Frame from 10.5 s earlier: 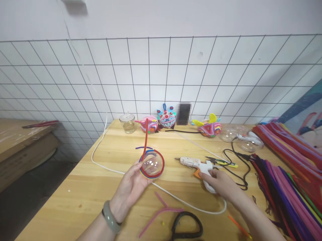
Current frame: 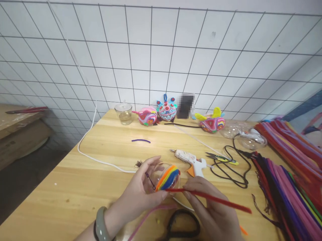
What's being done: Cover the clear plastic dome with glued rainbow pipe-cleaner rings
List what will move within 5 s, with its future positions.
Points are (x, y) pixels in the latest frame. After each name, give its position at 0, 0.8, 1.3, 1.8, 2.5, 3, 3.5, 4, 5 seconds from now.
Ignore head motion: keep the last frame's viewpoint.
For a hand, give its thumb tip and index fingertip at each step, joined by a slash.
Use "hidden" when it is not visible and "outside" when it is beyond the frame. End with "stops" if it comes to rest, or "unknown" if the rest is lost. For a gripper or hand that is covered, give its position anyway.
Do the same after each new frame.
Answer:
clear plastic dome with rainbow rings: (166, 179) (169, 185) (169, 186) (169, 186) (169, 187) (169, 187) (168, 186) (168, 186) (173, 187)
red pipe cleaner: (207, 197) (214, 203) (210, 198) (208, 190) (204, 184) (204, 182) (199, 176) (199, 176) (200, 172)
left hand: (168, 194)/(161, 160) (171, 198)/(164, 164) (171, 199)/(165, 164) (172, 200)/(165, 164) (170, 200)/(165, 164) (169, 200)/(164, 165) (170, 199)/(165, 165) (168, 199)/(165, 164) (172, 209)/(167, 166)
right hand: (186, 190)/(183, 191) (189, 193)/(185, 194) (188, 188)/(185, 191) (187, 186)/(184, 187) (184, 185)/(183, 186) (184, 185)/(183, 189) (182, 184)/(184, 186) (184, 183)/(183, 186) (186, 178)/(184, 178)

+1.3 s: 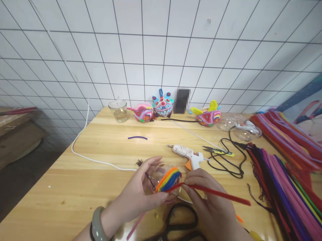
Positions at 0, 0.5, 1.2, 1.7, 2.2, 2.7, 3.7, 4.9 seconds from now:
red pipe cleaner: (207, 191) (205, 183) (201, 178) (201, 176) (196, 171) (196, 170) (197, 166) (197, 172)
left hand: (168, 195)/(162, 160) (169, 196)/(162, 160) (167, 196)/(162, 160) (166, 196)/(161, 161) (168, 194)/(162, 161) (166, 195)/(162, 160) (170, 204)/(164, 162) (156, 181)/(161, 157)
right hand: (185, 182)/(182, 186) (184, 180)/(181, 182) (181, 180)/(180, 181) (181, 180)/(180, 184) (180, 179)/(182, 181) (181, 178)/(180, 181) (183, 173)/(181, 173) (180, 180)/(175, 168)

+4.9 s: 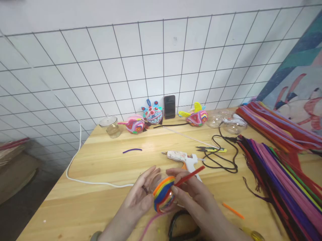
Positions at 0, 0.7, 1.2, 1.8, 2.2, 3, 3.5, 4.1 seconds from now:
clear plastic dome with rainbow rings: (163, 192) (161, 196) (159, 196) (159, 196) (158, 192) stops
red pipe cleaner: (188, 177) (187, 194) (183, 200) (185, 202) (187, 213) (186, 213) (186, 207) (186, 205)
left hand: (149, 194)/(155, 167) (168, 217)/(162, 174) (168, 215)/(162, 177) (168, 217)/(160, 173) (166, 214)/(157, 172) (164, 213)/(154, 171) (164, 213)/(154, 169) (164, 210)/(154, 170)
right hand: (173, 187)/(169, 176) (172, 200)/(166, 198) (169, 204)/(162, 207) (173, 205)/(168, 208) (178, 205)/(169, 212) (174, 203)/(169, 209) (175, 200)/(171, 207) (173, 200)/(170, 205)

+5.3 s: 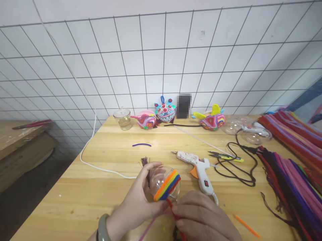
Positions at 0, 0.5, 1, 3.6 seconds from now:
clear plastic dome with rainbow rings: (166, 184) (152, 170) (146, 164) (153, 169)
red pipe cleaner: (176, 216) (125, 158) (122, 148) (137, 174)
left hand: (170, 204)/(161, 166) (141, 172)/(146, 151) (136, 159)/(143, 146) (145, 181)/(145, 152)
right hand: (188, 240)/(176, 227) (202, 169)/(208, 182) (195, 173)/(208, 182) unknown

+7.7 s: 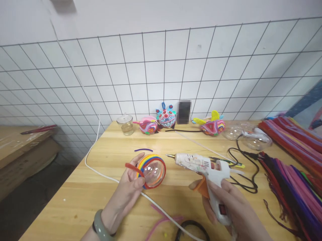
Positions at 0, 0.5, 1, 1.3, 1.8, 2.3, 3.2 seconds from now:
clear plastic dome with rainbow rings: (151, 171) (151, 169) (160, 180) (165, 186) (168, 192) (169, 193) (170, 194)
white hot glue gun: (207, 169) (195, 170) (192, 171) stops
red pipe cleaner: (135, 169) (156, 174) (188, 203) (192, 211) (194, 200) stops
left hand: (145, 178)/(143, 152) (153, 179)/(142, 154) (166, 196)/(156, 164) (167, 199)/(163, 169) (174, 209)/(167, 175) (173, 210)/(169, 176) (175, 211)/(170, 178)
right hand: (205, 178)/(204, 196) (195, 177)/(208, 192) (188, 204)/(185, 194) (187, 209)/(182, 212) (191, 197)/(188, 200) (189, 195)/(190, 203) (184, 195)/(187, 205)

